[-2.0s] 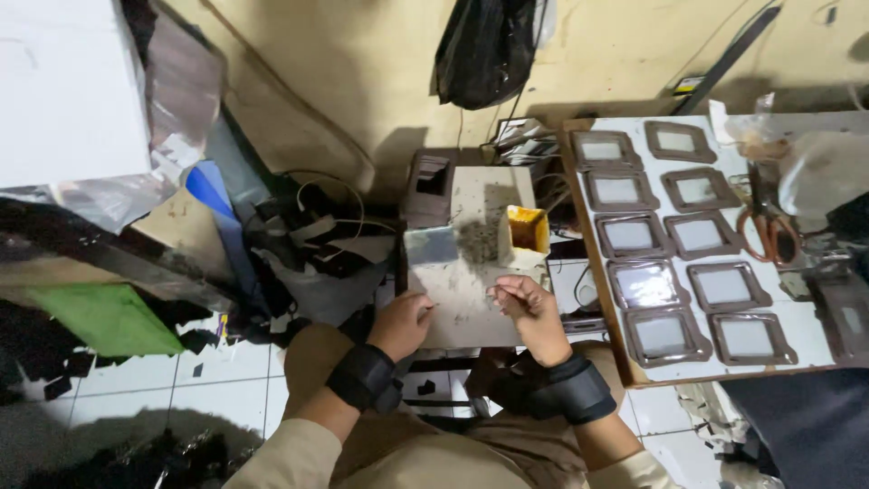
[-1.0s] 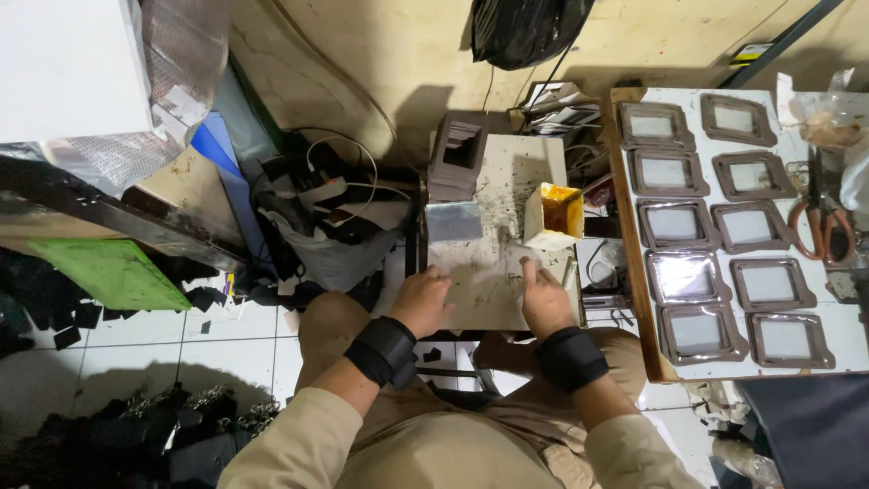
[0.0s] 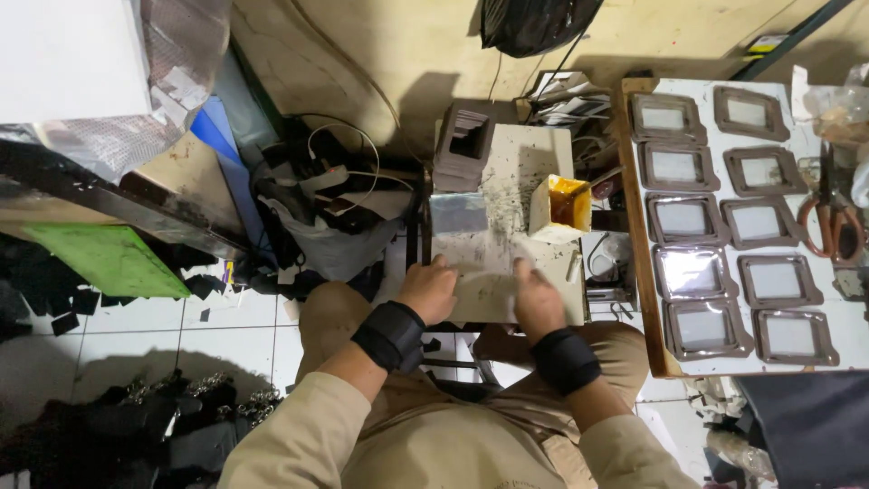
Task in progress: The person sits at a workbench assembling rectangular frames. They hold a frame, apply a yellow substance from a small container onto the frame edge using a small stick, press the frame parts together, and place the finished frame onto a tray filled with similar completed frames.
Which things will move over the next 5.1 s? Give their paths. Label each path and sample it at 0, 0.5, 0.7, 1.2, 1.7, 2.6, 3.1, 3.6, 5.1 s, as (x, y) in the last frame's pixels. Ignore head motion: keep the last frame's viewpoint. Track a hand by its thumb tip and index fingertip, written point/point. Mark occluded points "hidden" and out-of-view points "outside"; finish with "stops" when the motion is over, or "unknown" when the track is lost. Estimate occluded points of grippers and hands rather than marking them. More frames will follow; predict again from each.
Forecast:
left hand: (454, 296)/(448, 289) (454, 291)/(448, 288) (451, 288)/(450, 286) (475, 287)/(482, 281) (484, 281)/(490, 277) (484, 271)/(486, 268) (493, 267)/(493, 264) (485, 274)/(479, 274) (464, 249)/(448, 265)
right hand: (521, 291)/(515, 266) (500, 315)/(494, 279) (490, 329)/(484, 287) (496, 287)/(510, 260) (499, 285)/(520, 256) (514, 266)/(538, 243) (507, 266)/(528, 241) (496, 272)/(517, 241) (484, 269)/(497, 251)

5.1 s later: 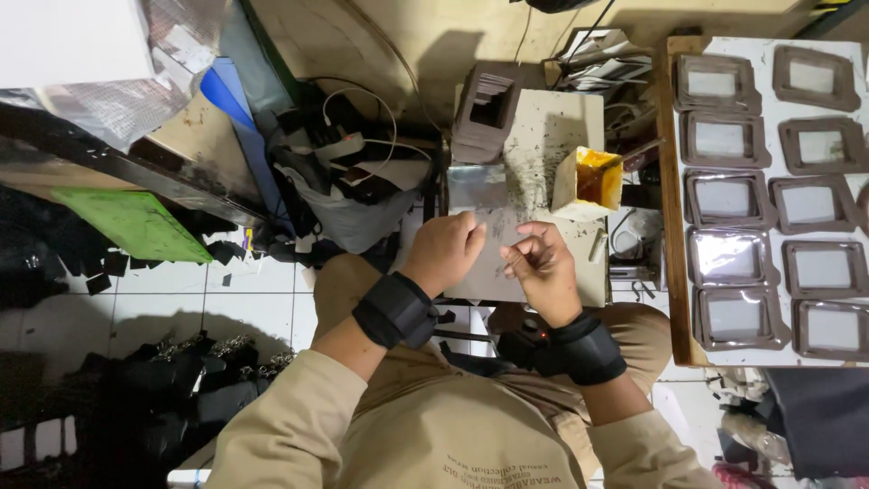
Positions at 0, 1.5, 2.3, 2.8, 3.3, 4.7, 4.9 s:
brown rectangular frame: (489, 102) (496, 109) (504, 114) (519, 209) (508, 240) (498, 267) (499, 268)
left hand: (483, 228)/(465, 244) (473, 141)/(476, 132) (481, 153)/(480, 148) (492, 182)/(498, 182) (500, 236)/(498, 242) (476, 272)/(483, 239) (475, 272)/(484, 241)
right hand: (503, 249)/(518, 230) (540, 265)/(544, 263) (539, 267)/(543, 263) (539, 251)/(533, 260) (554, 241)/(553, 250) (590, 267)/(594, 257) (609, 243)/(616, 238)

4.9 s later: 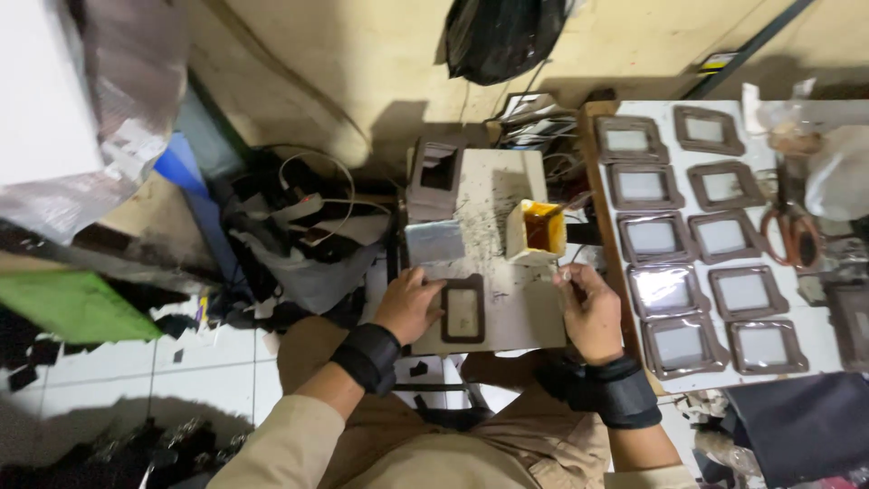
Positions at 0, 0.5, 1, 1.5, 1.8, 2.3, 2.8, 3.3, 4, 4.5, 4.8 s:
small white glue stick: (558, 273) (555, 232) (551, 231) (548, 232) (557, 237) (564, 245) (538, 268) (503, 285) (491, 284) (504, 295) (509, 300)
clear plastic sheet: (434, 242) (434, 242) (434, 242) (444, 241) (444, 243) (442, 254) (449, 303) (453, 315) (453, 310) (457, 305) (458, 303)
left hand: (439, 315)/(444, 285) (438, 282)/(439, 264) (425, 269)/(423, 241) (428, 256)/(423, 228) (425, 250)/(425, 234) (427, 273)/(425, 253) (446, 297)/(446, 283) (459, 321)/(477, 298) (452, 324)/(476, 294) (451, 315)/(475, 289) (453, 306)/(471, 284)
right hand: (557, 278)/(562, 273) (556, 234)/(562, 224) (553, 231)/(558, 224) (552, 233)/(555, 223) (563, 233)/(563, 223) (571, 238)/(569, 228) (550, 265)/(547, 250) (518, 292)/(511, 272) (499, 286)/(493, 275) (513, 297)/(507, 290) (522, 306)/(513, 295)

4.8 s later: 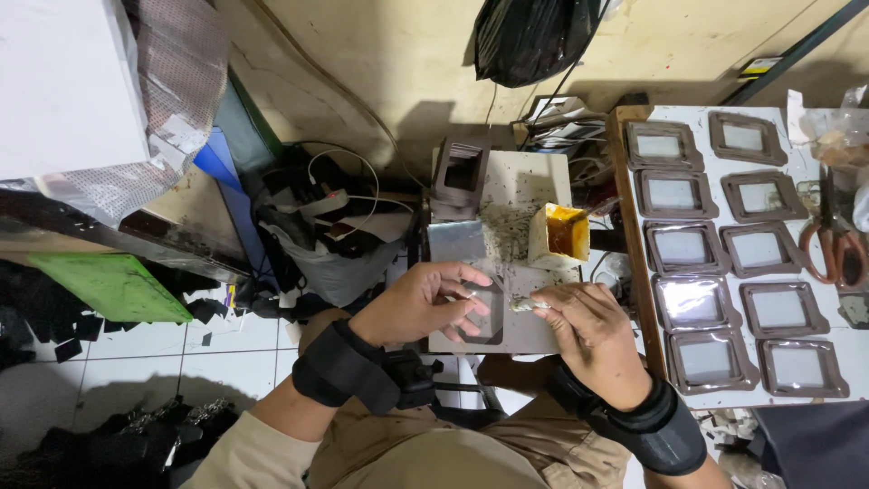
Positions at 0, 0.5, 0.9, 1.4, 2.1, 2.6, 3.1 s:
small white glue stick: (530, 304) (587, 254) (568, 240) (579, 250) (565, 276) (563, 281) (553, 297)
clear plastic sheet: (479, 304) (472, 289) (472, 271) (466, 269) (501, 290) (507, 286) (505, 276)
left hand: (473, 306)/(491, 286) (469, 293)/(478, 272) (459, 283)/(462, 263) (467, 284)/(472, 259) (500, 312)/(508, 277) (505, 308)/(511, 275) (501, 292)/(507, 264)
right hand: (542, 311)/(533, 299) (595, 255)/(597, 247) (570, 243)/(570, 233) (582, 248)/(581, 237) (575, 278)/(584, 258) (576, 285)/(580, 271) (565, 308)/(566, 291)

